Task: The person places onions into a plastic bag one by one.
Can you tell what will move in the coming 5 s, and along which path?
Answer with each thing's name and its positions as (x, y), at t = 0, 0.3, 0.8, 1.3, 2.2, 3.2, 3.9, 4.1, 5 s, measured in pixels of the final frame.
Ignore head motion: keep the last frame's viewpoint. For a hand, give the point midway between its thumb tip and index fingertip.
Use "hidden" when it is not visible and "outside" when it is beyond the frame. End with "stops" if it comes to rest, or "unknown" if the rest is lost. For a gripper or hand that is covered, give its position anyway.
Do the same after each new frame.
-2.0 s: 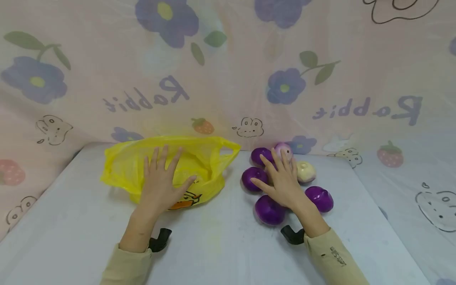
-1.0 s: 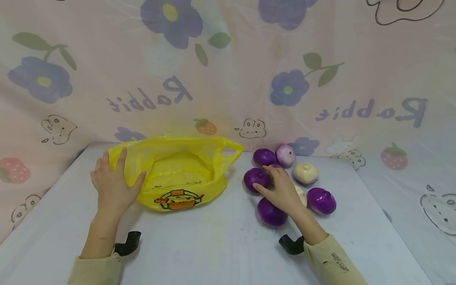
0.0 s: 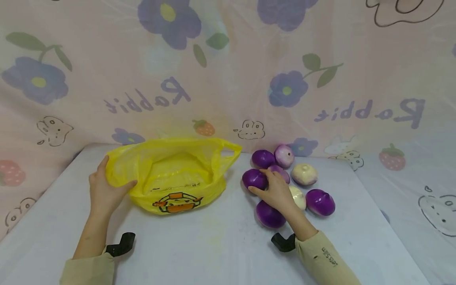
dark purple onion: (254, 181) (254, 181) (255, 176) (259, 168) (249, 151) (199, 150) (190, 157) (188, 161) (188, 168)
right hand: (257, 179) (256, 180) (258, 176) (262, 168) (251, 151) (202, 148) (190, 157) (189, 161) (189, 168)

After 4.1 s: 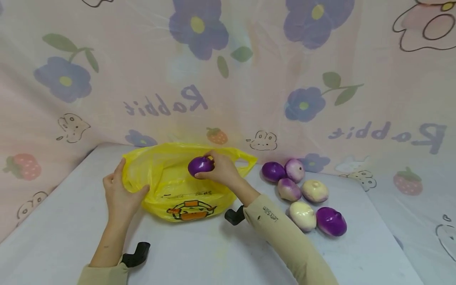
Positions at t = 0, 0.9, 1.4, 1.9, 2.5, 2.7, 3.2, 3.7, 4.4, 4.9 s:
right hand: (201, 167) (201, 174) (207, 168) (219, 163) (243, 159) (252, 157) (269, 154) (275, 157) (274, 167) (270, 169)

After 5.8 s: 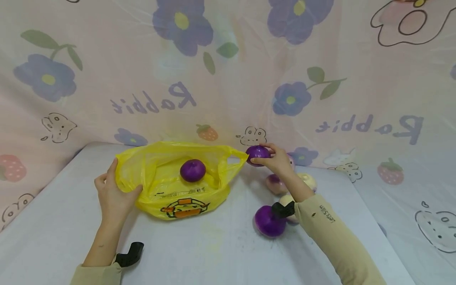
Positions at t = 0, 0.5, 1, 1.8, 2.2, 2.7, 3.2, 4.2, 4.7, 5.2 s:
dark purple onion: (258, 155) (261, 146) (258, 137) (231, 142) (216, 154) (209, 166) (204, 173) (196, 179) stops
right hand: (259, 151) (262, 142) (261, 133) (232, 139) (217, 152) (207, 164) (201, 173) (196, 178) (195, 181) (197, 174)

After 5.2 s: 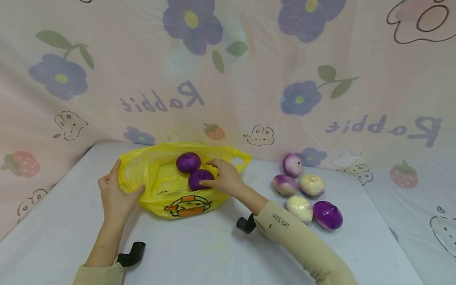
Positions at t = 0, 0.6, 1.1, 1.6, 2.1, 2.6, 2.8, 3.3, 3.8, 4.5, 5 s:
pale purple and white onion: (285, 185) (285, 185) (285, 185) (285, 185) (285, 185) (285, 185) (285, 185) (285, 185) (285, 183) (285, 181) (284, 172)
right hand: (204, 174) (211, 168) (228, 162) (246, 162) (260, 167) (272, 174) (276, 174) (282, 176) (285, 177) (285, 179) (285, 169)

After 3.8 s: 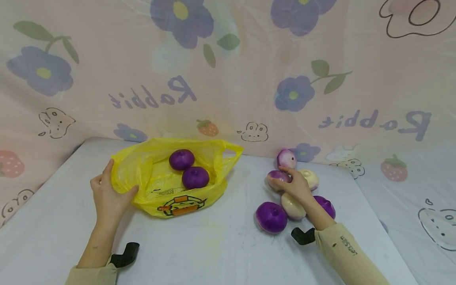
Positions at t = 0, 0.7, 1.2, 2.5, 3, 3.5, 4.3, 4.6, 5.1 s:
pale purple and white onion: (278, 180) (278, 178) (276, 168) (255, 162) (244, 161) (220, 155) (202, 153) stops
right hand: (279, 174) (279, 175) (278, 165) (259, 157) (249, 155) (224, 150) (199, 150) stops

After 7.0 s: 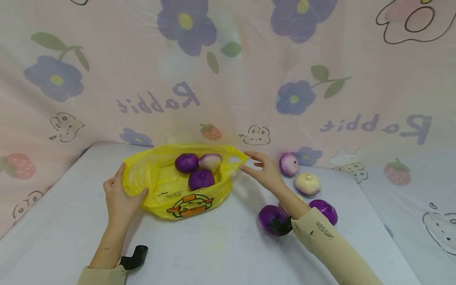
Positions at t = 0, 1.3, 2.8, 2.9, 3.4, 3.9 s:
large dark purple onion: (273, 220) (273, 220) (265, 216) (263, 211) (250, 187) (238, 174)
right hand: (244, 160) (265, 203) (263, 213) (261, 209) (253, 184) (242, 170)

